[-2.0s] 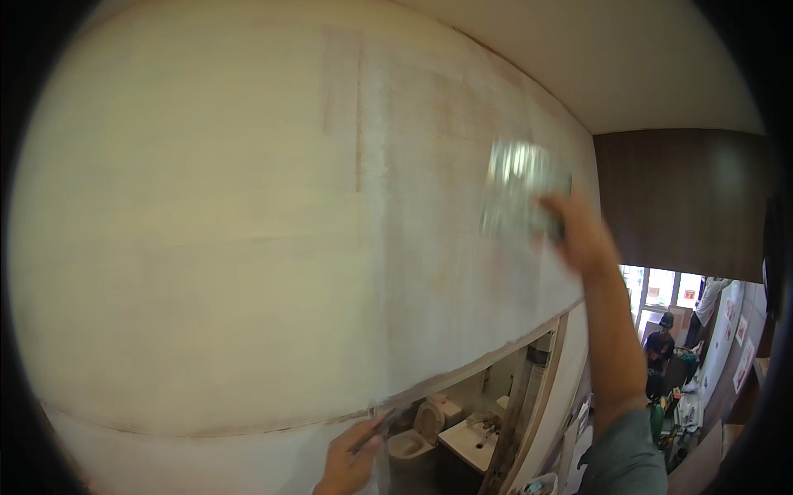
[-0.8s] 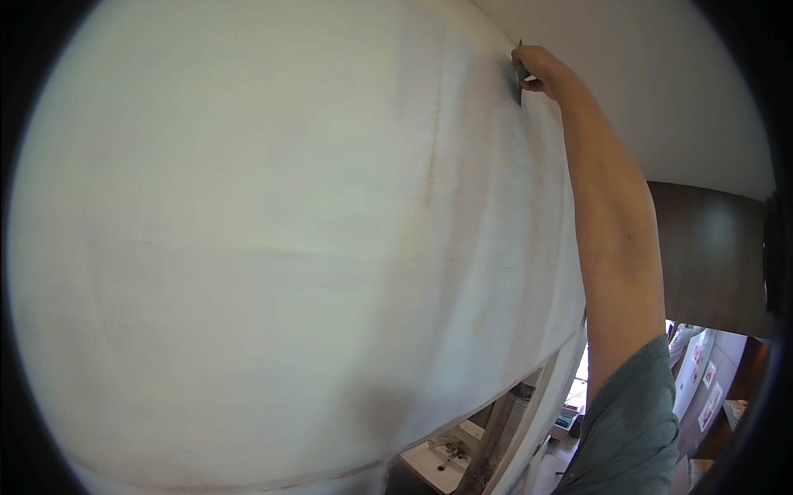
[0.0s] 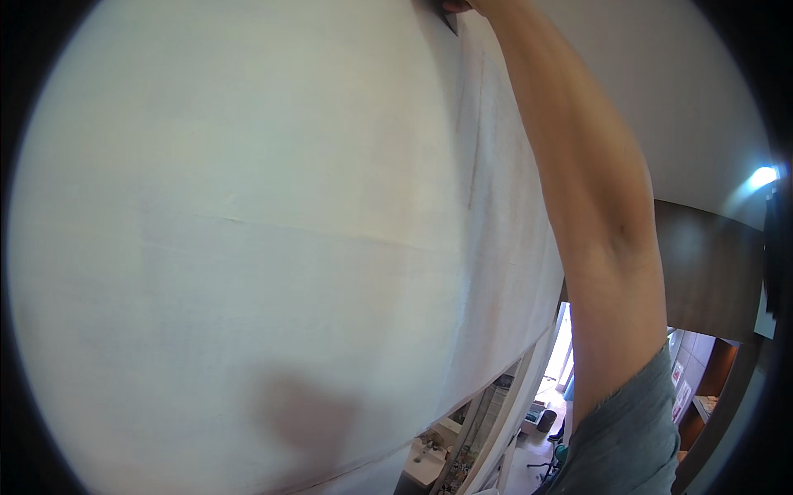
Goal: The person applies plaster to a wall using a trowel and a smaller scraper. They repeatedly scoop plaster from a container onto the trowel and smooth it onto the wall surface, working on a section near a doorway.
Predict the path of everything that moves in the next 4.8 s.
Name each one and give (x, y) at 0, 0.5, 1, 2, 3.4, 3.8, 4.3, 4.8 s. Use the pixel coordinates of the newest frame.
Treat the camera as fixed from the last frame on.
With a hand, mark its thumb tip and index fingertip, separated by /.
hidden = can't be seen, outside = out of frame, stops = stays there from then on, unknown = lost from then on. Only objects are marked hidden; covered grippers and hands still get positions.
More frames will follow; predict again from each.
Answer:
rectangular metal plaster scraper: (447, 15) (529, 62) (525, 81) outside (519, 318) (532, 120) (513, 118) (483, 83)
dark metal plaster scraper: hidden hidden hidden outside (379, 454) (360, 482) (350, 473) (380, 482)
left hand: outside outside outside outside/(352, 483) (390, 463)/(377, 437) (363, 492)/(357, 468) outside/(350, 476) outside/(370, 476)
right hand: outside (520, 48)/(520, 56) (522, 59)/(521, 72) outside (531, 321)/(522, 308) (533, 110)/(532, 114) (511, 101)/(510, 103) (478, 60)/(479, 64)

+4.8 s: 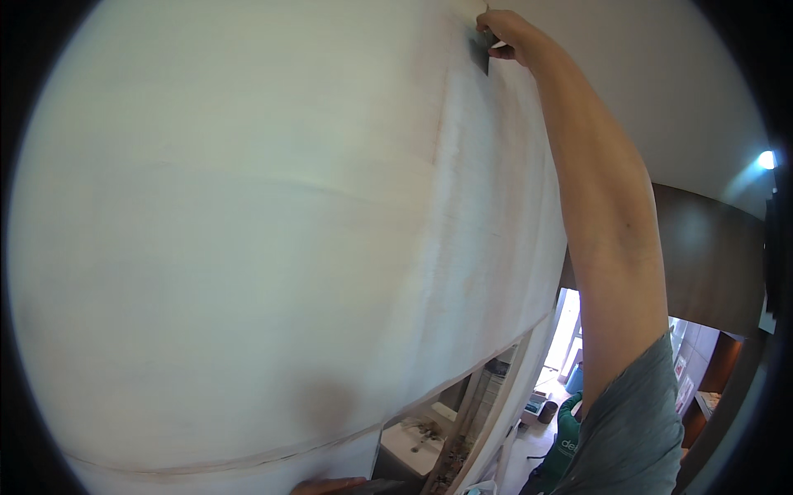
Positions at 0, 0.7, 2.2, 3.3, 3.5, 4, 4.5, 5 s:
rectangular metal plaster scraper: (484, 47) outside (537, 75) outside outside (502, 473) outside (540, 491)
dark metal plaster scraper: (369, 488) (368, 482) hidden outside outside outside outside outside
left hand: outside/(358, 481) (366, 494)/(372, 468) outside outside outside outside outside outside
right hand: (478, 22)/(479, 28) outside (530, 59)/(533, 68) outside outside (498, 485)/(521, 458) outside outside/(549, 476)

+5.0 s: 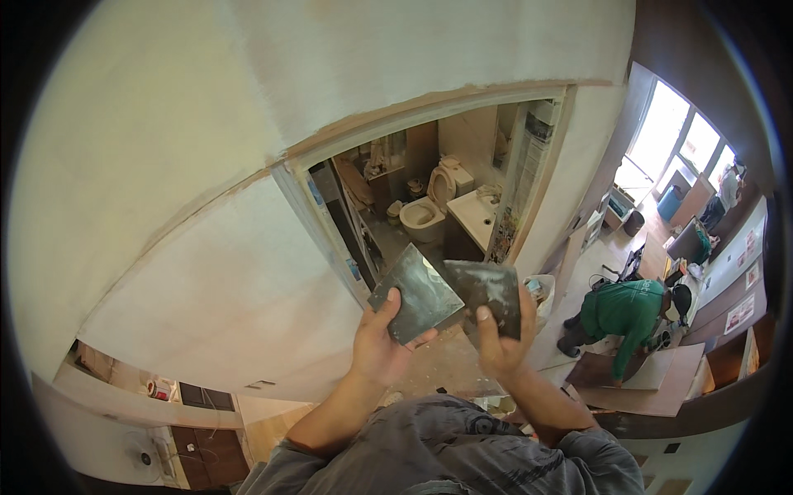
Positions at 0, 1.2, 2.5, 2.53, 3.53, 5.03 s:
rectangular metal plaster scraper: (483, 296) (417, 331) (389, 339) (390, 340) (376, 348) (363, 335)
dark metal plaster scraper: (415, 295) (350, 329) (334, 342) (335, 344) (325, 349) (328, 343)
left hand: (391, 291)/(409, 278) (350, 343)/(342, 314) (343, 352)/(341, 332) (345, 354)/(342, 333) (338, 357)/(335, 340) (351, 351)/(344, 324)
right hand: (484, 310)/(501, 279) (421, 335)/(421, 301) (389, 341)/(390, 306) (389, 342)/(389, 306) (373, 347)/(377, 315) (360, 334)/(354, 305)

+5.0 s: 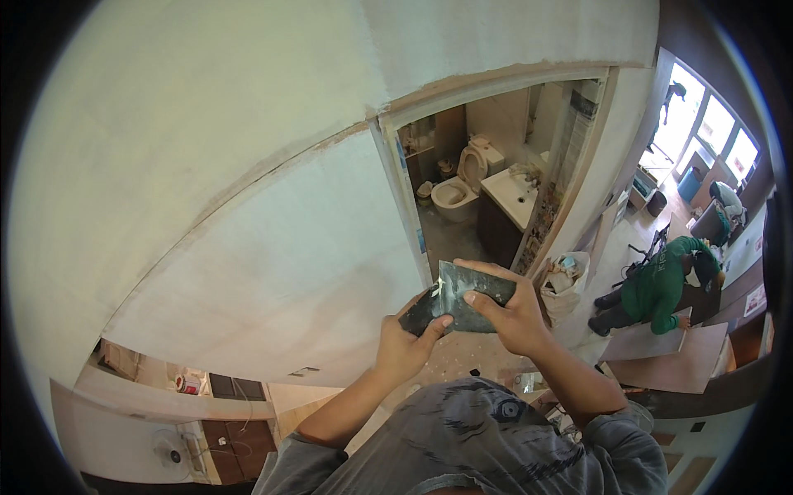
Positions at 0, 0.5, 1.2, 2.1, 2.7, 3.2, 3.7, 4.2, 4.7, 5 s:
rectangular metal plaster scraper: (473, 297) (479, 288) (472, 311) (492, 260) (482, 343) (441, 319) (502, 290) (487, 304) (470, 304) (479, 289)
dark metal plaster scraper: (423, 312) (415, 298) (419, 298) (391, 336) (423, 318) (413, 309) (404, 313) (421, 312) (416, 318) (411, 317)
left hand: (451, 318)/(438, 290) (398, 292)/(412, 290) (407, 291)/(419, 276) (384, 324)/(392, 333) (409, 307)/(419, 312) (405, 307)/(407, 301) (392, 314)/(398, 311) (412, 332)/(420, 302) (407, 339)/(422, 309) (404, 316)/(409, 315)
right hand: (472, 296)/(460, 267) (482, 288)/(471, 261) (462, 306)/(459, 287) (506, 246)/(499, 246) (483, 321)/(471, 324) (452, 341)/(441, 313) (507, 284)/(500, 279) (490, 312)/(486, 295) (476, 322)/(463, 299) (490, 305)/(476, 285)

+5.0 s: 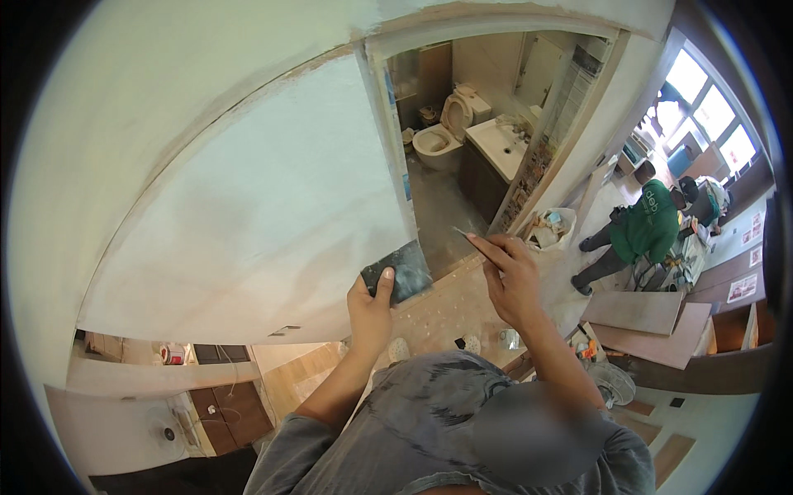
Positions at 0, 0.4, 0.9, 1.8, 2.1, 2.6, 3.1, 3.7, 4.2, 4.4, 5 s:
rectangular metal plaster scraper: (475, 244) (423, 299) (423, 291) (495, 225) (475, 245) (491, 256) (434, 258) (453, 242) (470, 277) (477, 279) (479, 287)
dark metal plaster scraper: (398, 273) (404, 285) (390, 279) (409, 266) (442, 279) (413, 256) (417, 261) (411, 268) (405, 263) (412, 279) (412, 291)
left hand: (390, 272)/(395, 270) (406, 280)/(419, 296) (402, 288)/(408, 291) (396, 251)/(413, 258) (429, 252)/(445, 254) (418, 263)/(411, 246) (417, 268)/(416, 242) (402, 270)/(407, 258) (404, 274)/(401, 255) (429, 296)/(419, 270) (432, 302)/(431, 291)
right hand: (487, 262)/(473, 239) (430, 314)/(418, 300) (443, 317)/(426, 301) (498, 226)/(492, 213) (481, 238)/(465, 234) (492, 252)/(487, 239) (454, 287)/(443, 248) (463, 265)/(455, 230) (467, 278)/(464, 262) (476, 277)/(472, 264) (477, 286)/(473, 261)

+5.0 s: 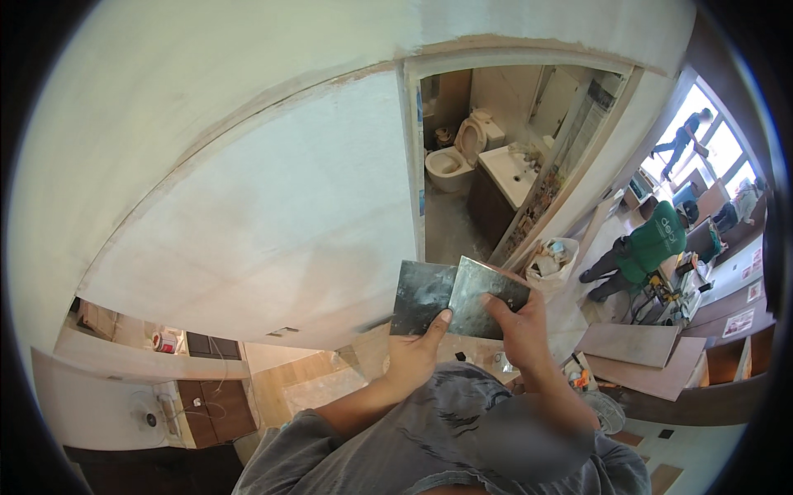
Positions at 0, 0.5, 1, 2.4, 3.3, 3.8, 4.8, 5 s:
rectangular metal plaster scraper: (486, 299) (484, 301) (480, 298) (494, 286) (490, 310) (509, 309) (528, 292) (513, 295)
dark metal plaster scraper: (423, 298) (420, 303) (418, 295) (440, 275) (469, 287) (470, 294) (458, 300) (464, 301)
left hand: (441, 310)/(440, 300) (437, 310)/(438, 299) (442, 308)/(440, 291) (435, 288)/(444, 269) (462, 299)/(464, 290) (465, 302)/(471, 296) (453, 299)/(460, 299) (458, 295)/(463, 293)
right hand: (484, 298)/(482, 275) (482, 299)/(484, 267) (477, 297)/(472, 264) (491, 284)/(485, 258) (491, 306)/(487, 282) (504, 307)/(500, 284) (531, 291)/(537, 267) (516, 301)/(524, 275)

